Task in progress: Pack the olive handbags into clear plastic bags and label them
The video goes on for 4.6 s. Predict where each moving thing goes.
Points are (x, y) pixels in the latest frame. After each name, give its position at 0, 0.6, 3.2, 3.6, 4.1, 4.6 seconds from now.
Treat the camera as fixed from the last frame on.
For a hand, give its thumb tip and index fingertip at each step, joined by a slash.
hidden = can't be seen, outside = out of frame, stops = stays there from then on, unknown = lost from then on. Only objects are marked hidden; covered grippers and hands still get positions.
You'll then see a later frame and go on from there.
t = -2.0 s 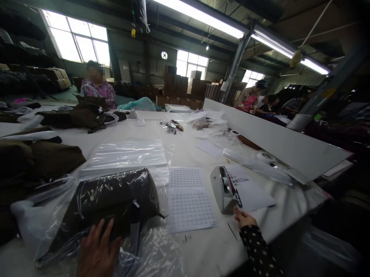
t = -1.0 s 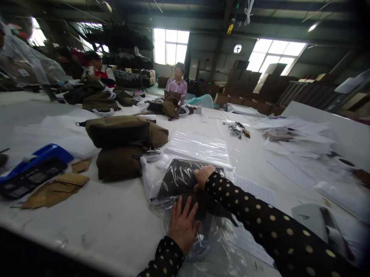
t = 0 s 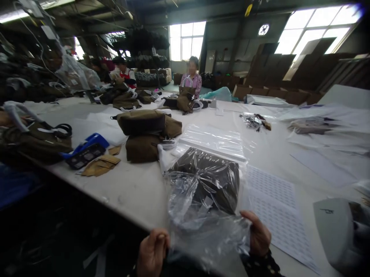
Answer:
olive handbag packed in clear plastic: (203, 189) (201, 200) (190, 189) (200, 199) (196, 212) (201, 207)
left hand: (163, 234)/(168, 239) (151, 232)/(153, 241) (185, 210)/(185, 193) (187, 211)/(182, 192) (188, 219)/(178, 193) (188, 218)/(175, 192)
right hand: (243, 220)/(238, 215) (220, 240)/(216, 234) outside (263, 217)/(256, 197) (164, 201)/(162, 191) (188, 197)/(182, 188)

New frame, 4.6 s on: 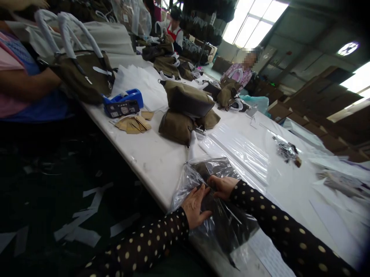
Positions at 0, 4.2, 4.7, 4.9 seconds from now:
olive handbag with white-wrapped handles: (188, 99) (216, 259) (208, 236) (223, 195)
left hand: (210, 215)/(207, 186) (226, 209)/(242, 228) (227, 200)/(219, 192) (219, 190)/(218, 171)

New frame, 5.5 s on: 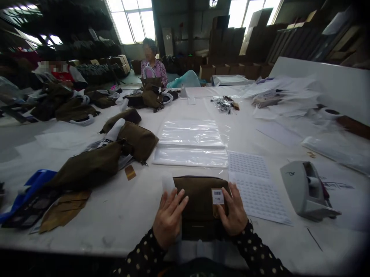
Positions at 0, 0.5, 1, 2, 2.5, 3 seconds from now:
left hand: (178, 209)/(186, 195) (193, 199)/(195, 184) (155, 199)/(157, 184) (179, 151)/(177, 149) (178, 151)/(176, 152) (180, 146)/(174, 144)
right hand: (218, 203)/(221, 188) (199, 201)/(197, 183) (231, 192)/(233, 173) (203, 153)/(203, 156) (199, 157)/(202, 153) (207, 150)/(207, 149)

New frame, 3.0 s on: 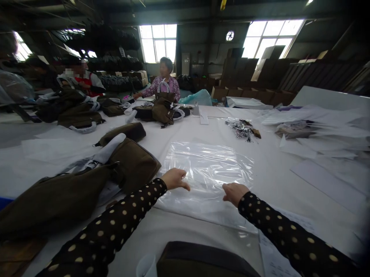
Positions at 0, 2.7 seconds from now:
olive handbag with white-wrapped handles: (202, 262) outside
clear plastic bag: (205, 181) outside
left hand: (190, 185)/(181, 180) outside
right hand: (227, 197)/(227, 194) outside

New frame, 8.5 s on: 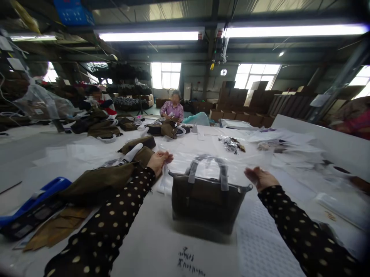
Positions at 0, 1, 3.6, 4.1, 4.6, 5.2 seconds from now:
olive handbag with white-wrapped handles: (207, 202) (206, 229) hidden (205, 233) (204, 236) (209, 216)
clear plastic bag: (207, 192) (205, 253) hidden (215, 267) (205, 265) (213, 241)
left hand: (170, 152)/(165, 156) (135, 267)/(155, 271) unknown

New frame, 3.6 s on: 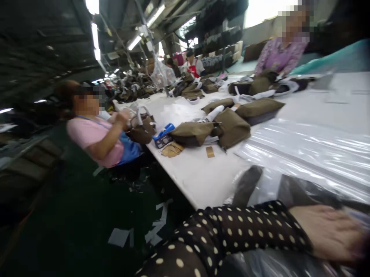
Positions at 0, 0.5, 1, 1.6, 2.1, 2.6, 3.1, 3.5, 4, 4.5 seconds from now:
olive handbag with white-wrapped handles: hidden (302, 214) (298, 216) (319, 203) stops
clear plastic bag: hidden (308, 250) (288, 237) (314, 229) stops

